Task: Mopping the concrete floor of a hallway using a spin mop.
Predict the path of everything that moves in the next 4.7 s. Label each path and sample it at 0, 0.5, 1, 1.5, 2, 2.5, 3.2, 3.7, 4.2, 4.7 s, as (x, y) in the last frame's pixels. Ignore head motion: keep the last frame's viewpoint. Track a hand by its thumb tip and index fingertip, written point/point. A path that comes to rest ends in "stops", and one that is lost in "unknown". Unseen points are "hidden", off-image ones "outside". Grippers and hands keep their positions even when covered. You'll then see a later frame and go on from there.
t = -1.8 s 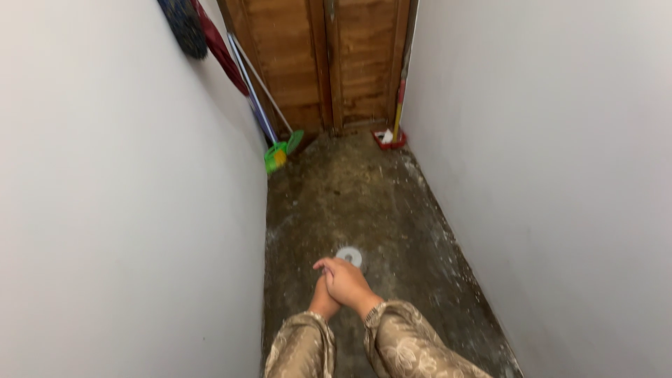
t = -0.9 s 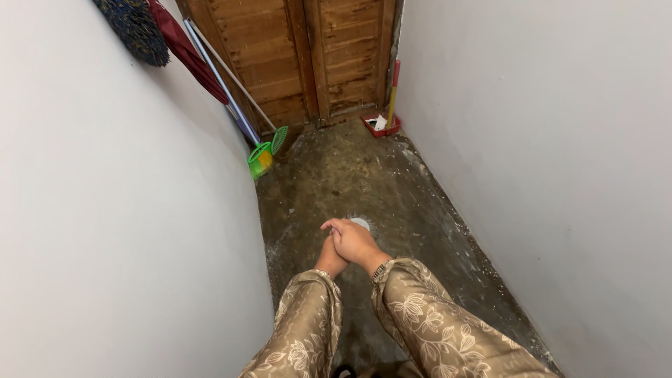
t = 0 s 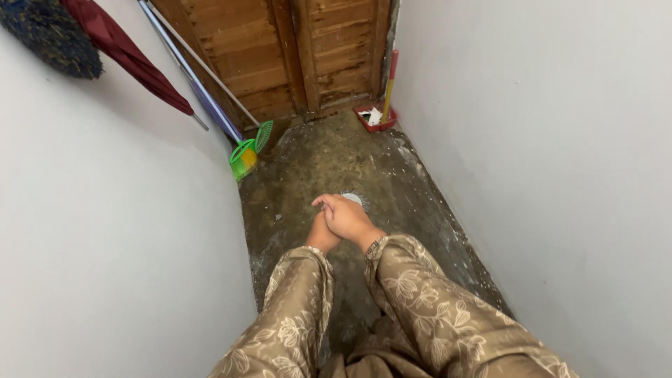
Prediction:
grey spin mop: (353, 201) (355, 198) (357, 188) (358, 187) (363, 188) (363, 185) (361, 186) (360, 187) (360, 185) (365, 180)
left hand: (348, 220)/(345, 210) (354, 166)/(350, 160) (357, 147)/(353, 143) (356, 143)/(353, 143) (372, 136)/(369, 134) (371, 139)/(367, 134) (367, 144)/(362, 141) (364, 145)/(359, 141) (365, 140)/(361, 138) (373, 130)/(369, 128)
right hand: (327, 206)/(316, 204) (333, 147)/(320, 145) (337, 122)/(325, 121) (335, 121)/(324, 122) (354, 115)/(343, 117) (351, 118)/(340, 120) (347, 125)/(335, 127) (344, 126)/(333, 127) (344, 121)/(333, 123) (356, 112)/(345, 114)

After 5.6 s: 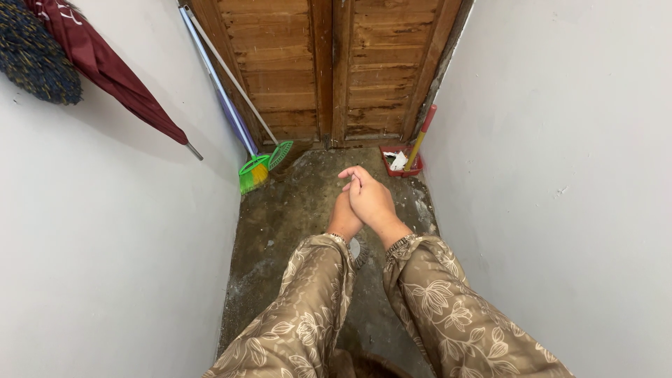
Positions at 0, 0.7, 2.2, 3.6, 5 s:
grey spin mop: (354, 248) (357, 247) (354, 251) (347, 176) (325, 141)
left hand: (374, 198)/(369, 194) (373, 198)/(369, 195) (371, 204)/(368, 201) (362, 173)/(360, 171) (331, 126)/(323, 117)
right hand: (355, 177)/(343, 176) (355, 178)/(344, 177) (353, 184)/(342, 183) (347, 86)/(338, 85) (307, 87)/(301, 91)

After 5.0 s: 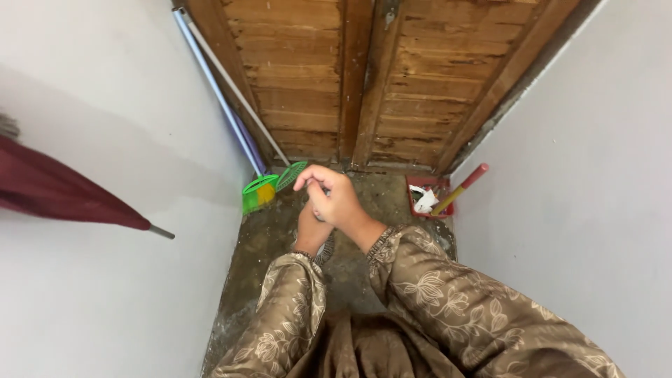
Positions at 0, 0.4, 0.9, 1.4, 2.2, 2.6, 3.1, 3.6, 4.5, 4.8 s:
grey spin mop: (326, 248) (306, 252) (285, 266) (274, 269) (274, 264) (262, 264) (222, 252) (229, 309) (375, 258) (382, 273)
left hand: (339, 211)/(330, 193) (321, 216)/(314, 203) (290, 223)/(282, 205) (285, 228)/(276, 206) (300, 226)/(296, 213) (286, 230)/(283, 217) (246, 246)/(240, 240) (289, 263)/(278, 256) (419, 259)/(422, 250) (396, 274)/(392, 266)
right hand: (308, 181)/(298, 187) (284, 193)/(277, 204) (236, 224)/(229, 231) (221, 225)/(215, 231) (242, 203)/(237, 214) (235, 203)/(231, 214) (187, 216)/(189, 233) (250, 232)/(255, 254) (402, 242)/(406, 263) (379, 247)/(385, 269)

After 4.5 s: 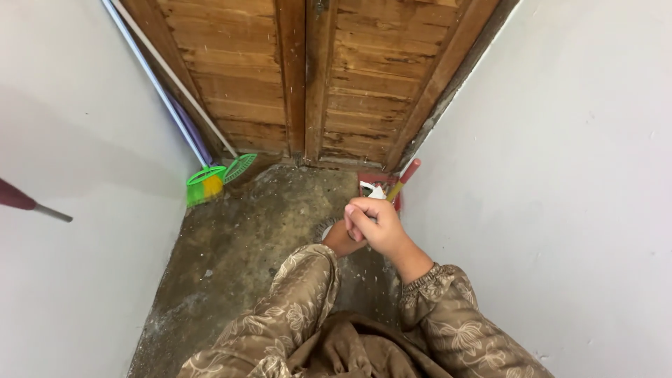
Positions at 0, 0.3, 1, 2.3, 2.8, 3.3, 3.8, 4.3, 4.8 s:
grey spin mop: (328, 231) (332, 242) (120, 370) outside outside outside outside outside outside
left hand: (371, 234)/(374, 226) (348, 246)/(345, 240) (163, 342)/(157, 338) outside outside outside outside outside outside
right hand: (348, 208)/(352, 228) (326, 211)/(331, 232) (72, 363)/outside outside outside outside outside outside outside

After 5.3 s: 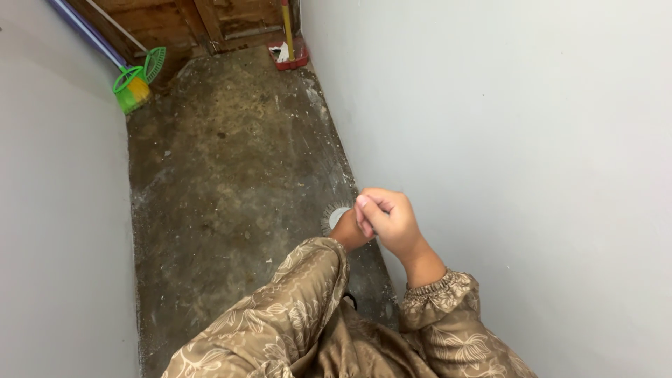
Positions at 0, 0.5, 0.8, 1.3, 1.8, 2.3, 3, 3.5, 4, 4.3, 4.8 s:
grey spin mop: (338, 218) (275, 232) (193, 255) (99, 298) (131, 285) (290, 269) (377, 288) (292, 343) outside outside outside
left hand: (381, 225)/(380, 218) (297, 234)/(293, 231) (224, 251)/(221, 249) (180, 276)/(175, 271) (213, 268)/(209, 261) (347, 274)/(346, 269) (395, 305)/(393, 303) (311, 329)/(308, 319) outside outside outside
right hand: (362, 198)/(364, 221) (253, 196)/(264, 218) (152, 227)/(169, 247) (98, 269)/(122, 281) (162, 242)/(180, 265) (322, 249)/(326, 277) (389, 305)/(393, 328) (283, 320)/(290, 346) outside outside outside

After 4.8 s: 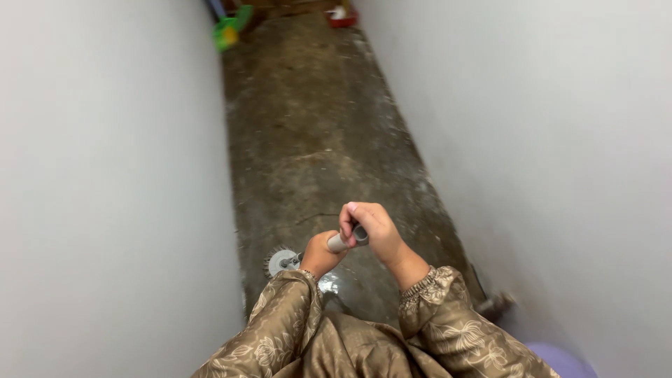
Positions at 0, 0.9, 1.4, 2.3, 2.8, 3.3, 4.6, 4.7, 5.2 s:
grey spin mop: (294, 261) (459, 246) (468, 247) (485, 251) (485, 249) (485, 249) (442, 256) (445, 261) (427, 326)
left hand: (348, 248)/(345, 244) (477, 272)/(476, 268) (466, 274)/(464, 262) (480, 264)/(483, 254) (481, 262)/(485, 253) (485, 261)/(488, 253) (472, 278)/(473, 268) (467, 287)/(471, 274) (436, 322)/(435, 311)
right hand: (352, 206)/(349, 233) (530, 244)/(514, 264) (491, 249)/(484, 269) (567, 222)/(528, 236) (570, 221)/(530, 235) (568, 222)/(532, 236) (544, 267)/(510, 276) (530, 276)/(501, 287) (478, 325)/(457, 337)

